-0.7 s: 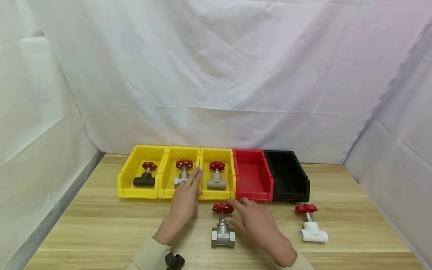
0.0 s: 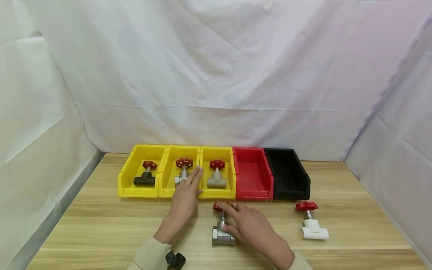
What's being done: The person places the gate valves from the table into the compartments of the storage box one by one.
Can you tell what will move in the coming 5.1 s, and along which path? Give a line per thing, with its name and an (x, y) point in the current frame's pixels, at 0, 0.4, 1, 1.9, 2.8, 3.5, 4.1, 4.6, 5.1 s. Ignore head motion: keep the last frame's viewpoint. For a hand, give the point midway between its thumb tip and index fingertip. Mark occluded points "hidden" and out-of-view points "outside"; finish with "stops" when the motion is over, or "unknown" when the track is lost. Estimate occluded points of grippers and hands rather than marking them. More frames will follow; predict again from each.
silver metal gate valve with red handwheel: (223, 226) (223, 225) (224, 225) (223, 224) (222, 223) (237, 196) (247, 178) (249, 172) (252, 170)
right hand: (218, 219) (215, 233) (212, 238) (212, 238) (212, 237) (229, 211) (240, 192) (243, 185) (246, 184)

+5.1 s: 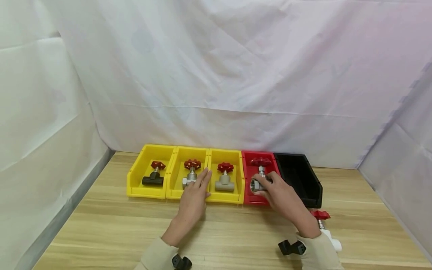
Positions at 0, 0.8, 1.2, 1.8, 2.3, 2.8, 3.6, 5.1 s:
silver metal gate valve with red handwheel: (261, 175) (260, 176) (258, 176) (255, 177) (254, 178) (254, 179) stops

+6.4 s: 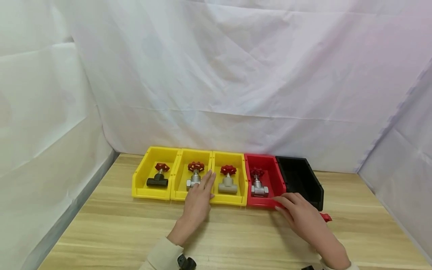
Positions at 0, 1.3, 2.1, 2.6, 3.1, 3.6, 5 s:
white plastic gate valve with red handwheel: (327, 221) (327, 221) (327, 221) (324, 230) (323, 229) (321, 229) (308, 197)
right hand: (275, 207) (316, 223) (316, 229) (315, 243) (315, 248) (313, 245) (305, 214)

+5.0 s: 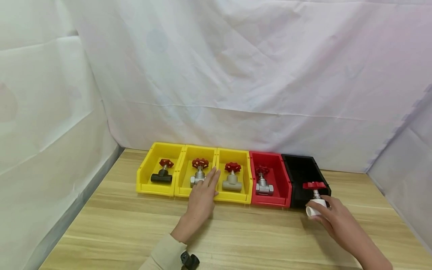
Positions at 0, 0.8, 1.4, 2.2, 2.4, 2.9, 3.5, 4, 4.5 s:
white plastic gate valve with red handwheel: (317, 200) (313, 184) (305, 180) (300, 181) (300, 181) (300, 182) (299, 182) (302, 184) (302, 184)
left hand: (218, 182) (218, 183) (218, 182) (218, 182) (218, 182) (219, 182) (219, 182) (214, 184) (186, 198)
right hand: (311, 214) (308, 196) (300, 190) (298, 190) (297, 190) (298, 190) (298, 190) (318, 198) (341, 220)

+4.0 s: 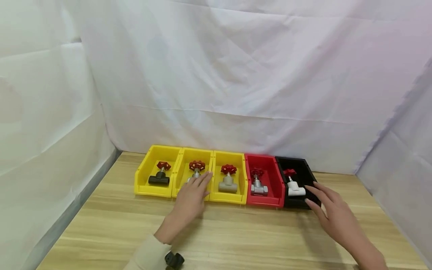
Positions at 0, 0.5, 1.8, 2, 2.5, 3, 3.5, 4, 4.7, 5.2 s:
white plastic gate valve with red handwheel: (294, 184) (294, 184) (294, 184) (294, 184) (294, 184) (294, 184) (292, 179) (287, 165) (187, 217) (184, 219)
black gate valve with red handwheel: (161, 175) (161, 175) (161, 175) (161, 175) (161, 175) (161, 175) (163, 173) (157, 174) (153, 218) hidden
left hand: (211, 184) (184, 197) (180, 201) (181, 202) (182, 193) (174, 174) (166, 177) (165, 187) (158, 231) (199, 185)
right hand: (309, 196) (331, 217) unknown

